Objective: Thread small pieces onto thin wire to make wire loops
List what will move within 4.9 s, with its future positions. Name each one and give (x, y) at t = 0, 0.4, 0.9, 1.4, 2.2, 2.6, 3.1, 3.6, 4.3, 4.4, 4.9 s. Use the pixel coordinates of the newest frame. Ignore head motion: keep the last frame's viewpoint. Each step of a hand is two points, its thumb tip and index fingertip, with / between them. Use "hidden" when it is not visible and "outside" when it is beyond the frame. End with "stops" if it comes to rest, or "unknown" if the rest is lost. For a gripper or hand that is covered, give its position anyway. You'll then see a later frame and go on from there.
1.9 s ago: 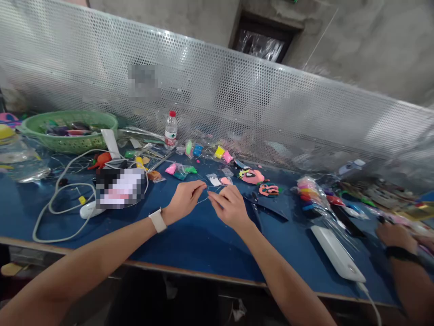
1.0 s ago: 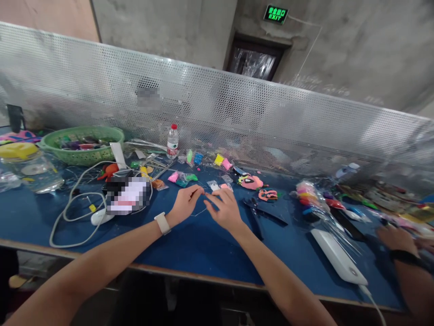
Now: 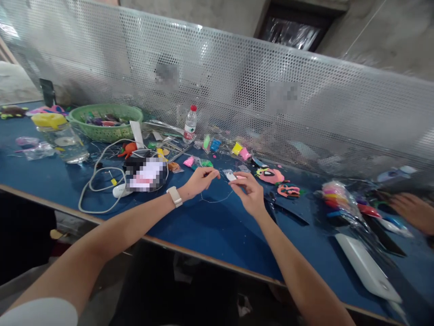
thin silver wire loop: (217, 202) (216, 207) (216, 206) (217, 203) (220, 205) (225, 215) (228, 223) (217, 208) (225, 233) (226, 236) (226, 240)
left hand: (221, 170)/(219, 180) (182, 168)/(181, 165) (160, 172)/(155, 159) (161, 169)/(156, 153) (221, 175)/(223, 177) (226, 179)/(227, 183) (230, 185)/(225, 192) (236, 190)/(226, 196) (235, 199)/(228, 204) (236, 202)/(229, 207) (230, 204)/(227, 211)
right hand: (233, 185)/(231, 184) (232, 184)/(230, 184) (232, 184)/(228, 185) (232, 184)/(229, 184) (244, 177)/(240, 177) (245, 175)/(238, 178) (231, 186)/(230, 185) (232, 185)/(232, 186) (229, 191)/(232, 194) (230, 194)/(233, 197) (234, 203)/(234, 204)

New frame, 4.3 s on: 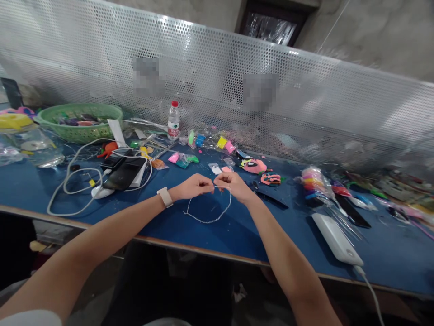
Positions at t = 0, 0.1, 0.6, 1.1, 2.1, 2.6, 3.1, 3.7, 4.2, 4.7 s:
thin silver wire loop: (208, 222) (209, 224) (211, 228) (209, 222) (206, 212) (205, 208) (210, 214) (211, 215) (211, 211) (207, 209)
left hand: (216, 188)/(210, 194) (217, 192)/(212, 198) (214, 195)/(211, 202) (210, 191)/(210, 195) (206, 182)/(209, 183) (207, 177)/(207, 178) (213, 177)/(207, 183) (210, 186)/(205, 188) (206, 179)/(207, 185) (208, 176)/(207, 182)
right hand: (210, 182)/(214, 185) (211, 184)/(215, 187) (216, 193)/(217, 194) (215, 190)/(213, 190) (210, 182)/(217, 168) (210, 176)/(214, 178) (209, 177)/(214, 183) (207, 179)/(213, 184) (207, 181)/(211, 179) (209, 184)/(212, 180)

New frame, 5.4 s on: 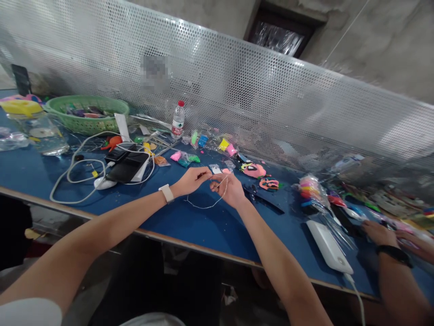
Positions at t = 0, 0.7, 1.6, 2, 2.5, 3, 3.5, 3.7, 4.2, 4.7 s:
left hand: (210, 174)/(207, 181) (213, 181)/(211, 188) (218, 184)/(210, 190) (218, 183)/(210, 189) (208, 181)/(208, 186) (202, 182)/(205, 182) (203, 182)/(205, 182) (204, 182)/(205, 181) stops
right hand: (221, 172)/(213, 177) (211, 180)/(214, 180) (216, 177)/(214, 177) (213, 185)/(212, 177) (212, 182)/(212, 185) (212, 184)/(207, 187) (213, 183)/(209, 187) (214, 183)/(213, 188) (214, 181)/(215, 186) (212, 183)/(218, 189)

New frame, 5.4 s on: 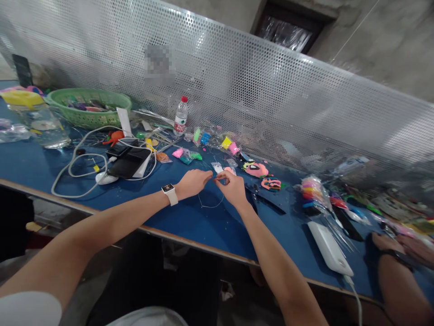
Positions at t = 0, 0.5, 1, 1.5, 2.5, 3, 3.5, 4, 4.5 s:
thin silver wire loop: (212, 206) (212, 211) (212, 210) (211, 216) (209, 215) (208, 214) (209, 219) (207, 218) (208, 213)
left hand: (207, 177)/(209, 181) (210, 179)/(211, 184) (212, 178)/(212, 184) (214, 183)/(216, 188) (221, 183)/(216, 189) (221, 187)/(216, 192) (224, 191)/(217, 197) (219, 192)/(212, 197) (216, 187)/(214, 192)
right hand: (215, 180)/(216, 178) (217, 180)/(215, 182) (216, 182)/(213, 182) (219, 183)/(217, 188) (223, 182)/(221, 187) (220, 180)/(222, 188) (218, 186)/(222, 189) (216, 188)/(220, 192) (218, 181)/(219, 187)

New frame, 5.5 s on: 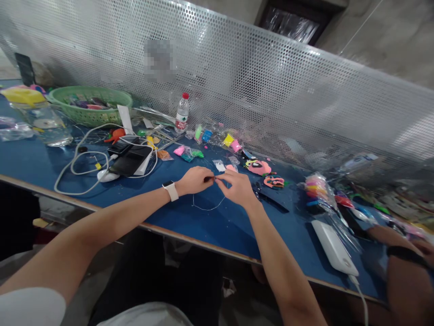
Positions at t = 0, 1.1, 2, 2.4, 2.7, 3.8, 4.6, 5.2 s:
thin silver wire loop: (209, 210) (210, 193) (209, 178) (215, 193) (217, 201) (216, 203) (212, 200) (212, 197)
left hand: (211, 180)/(209, 184) (214, 171)/(211, 180) (216, 164)/(215, 172) (216, 161)/(212, 169) (218, 167)/(215, 174) (220, 169)/(216, 173) (221, 172)/(216, 171) (218, 168)/(209, 173)
right hand: (215, 179)/(213, 181) (219, 167)/(224, 180) (226, 166)/(228, 167) (227, 167)/(222, 165) (224, 169)/(222, 163) (227, 165)/(218, 171) (217, 167)/(221, 172) (216, 169)/(218, 172)

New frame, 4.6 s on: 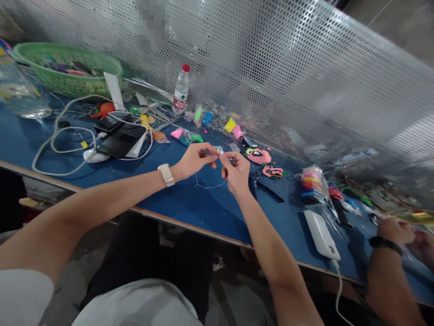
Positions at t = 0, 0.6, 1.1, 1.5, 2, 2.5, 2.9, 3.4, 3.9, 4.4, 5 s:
left hand: (223, 158)/(217, 157) (220, 153)/(210, 158) (215, 156)/(216, 158) (218, 151)/(218, 154) (217, 147)/(218, 152) (210, 142)/(211, 144) (218, 155)/(218, 156) (215, 153)/(217, 155) (217, 156)/(216, 160) stops

